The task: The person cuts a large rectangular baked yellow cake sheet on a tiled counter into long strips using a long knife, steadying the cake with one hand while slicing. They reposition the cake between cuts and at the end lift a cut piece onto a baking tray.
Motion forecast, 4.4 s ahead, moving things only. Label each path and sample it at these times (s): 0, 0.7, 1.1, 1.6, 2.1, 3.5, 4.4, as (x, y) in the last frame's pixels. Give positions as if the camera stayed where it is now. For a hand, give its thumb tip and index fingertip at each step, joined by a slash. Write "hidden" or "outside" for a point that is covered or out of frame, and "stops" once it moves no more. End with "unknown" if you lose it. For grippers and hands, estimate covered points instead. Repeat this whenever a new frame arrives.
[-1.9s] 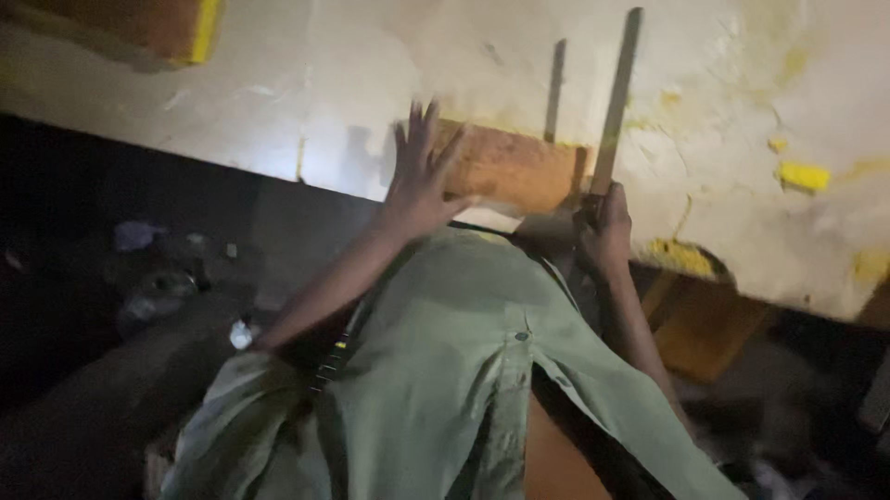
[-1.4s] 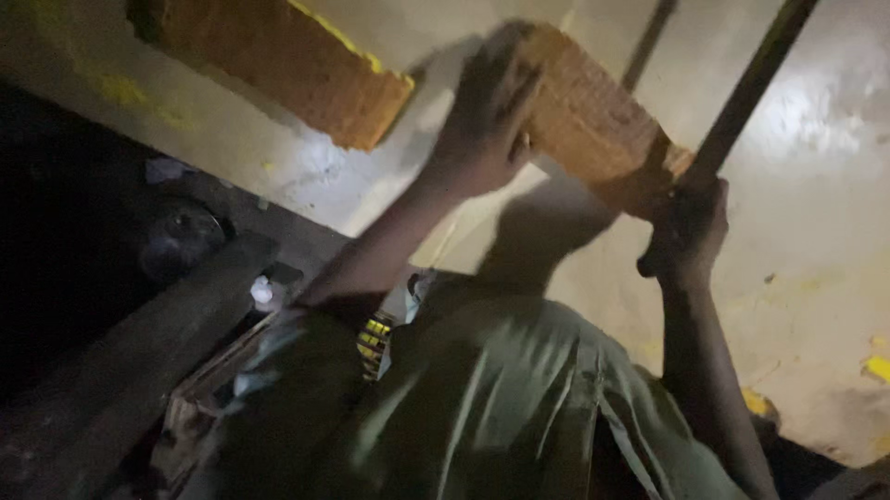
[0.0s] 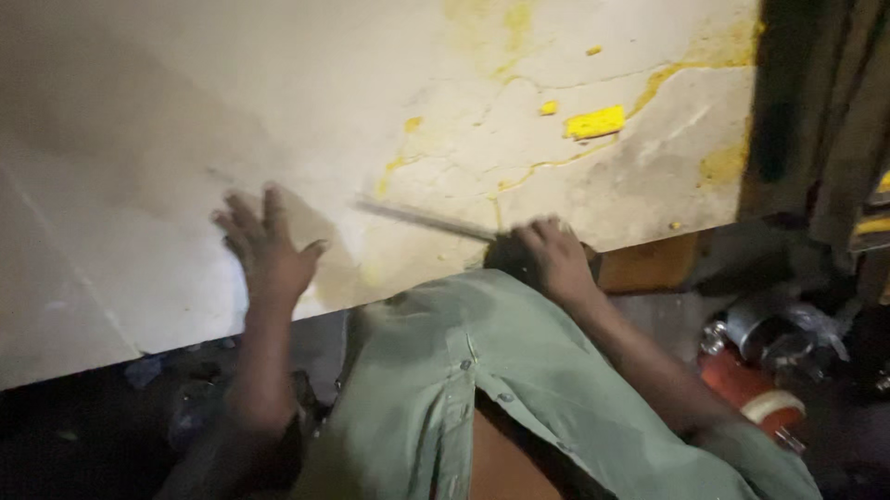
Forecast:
long knife with wooden handle: (456, 228) (544, 126) (599, 61) (657, 75) (727, 90) stops
metal baking tray with cake sheet: hidden hidden hidden hidden hidden (493, 350) (351, 178)
left hand: (327, 247)/(269, 186) (328, 254)/(267, 187) (319, 239)/(256, 171) (447, 284)/(454, 239) (529, 260)/(541, 209) (394, 362)/(406, 316) (419, 247)/(384, 204)
right hand: (533, 247)/(524, 218) outside (620, 123)/(632, 108) (533, 311)/(558, 298) (567, 304)/(575, 295) (578, 399)/(607, 395) (718, 139)/(740, 122)

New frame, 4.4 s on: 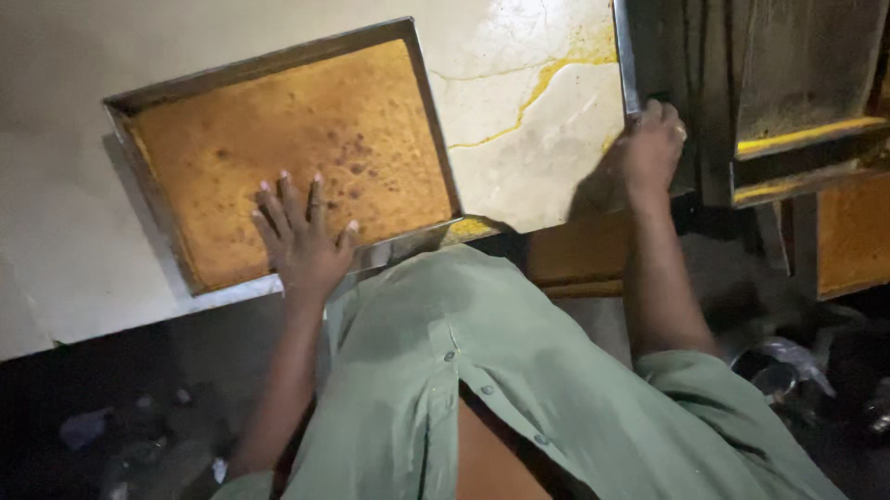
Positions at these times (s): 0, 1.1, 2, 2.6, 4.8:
long dark metal strip: (652, 76) (458, 118) (503, 155) (578, 79) (320, 58)
left hand: (354, 226)/(317, 178) (71, 129)/(154, 77) outside outside (198, 143)/(180, 129)
right hand: (622, 126)/(637, 110) (461, 150)/(450, 158) (505, 171)/(505, 118) (570, 69)/(566, 16) (348, 55)/(315, 59)

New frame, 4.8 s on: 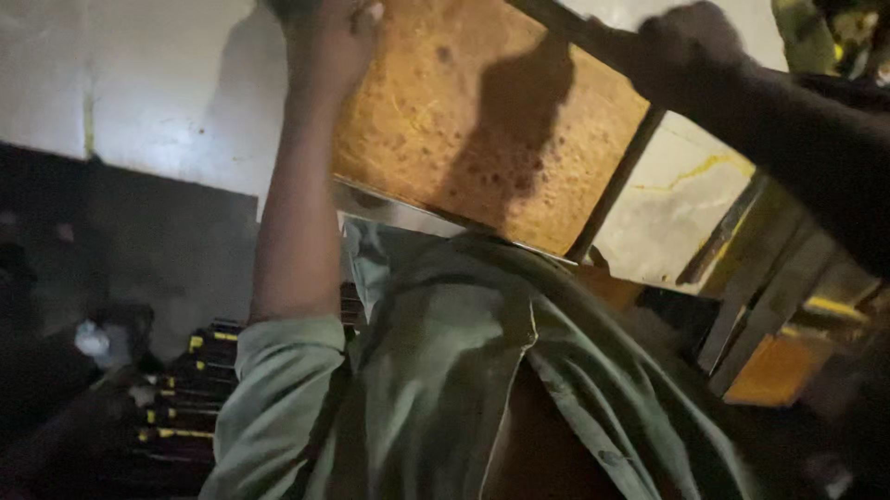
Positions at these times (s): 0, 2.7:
long dark metal strip: (584, 31) (683, 339)
right hand: (616, 50)/(577, 27) (574, 320)/(581, 305)

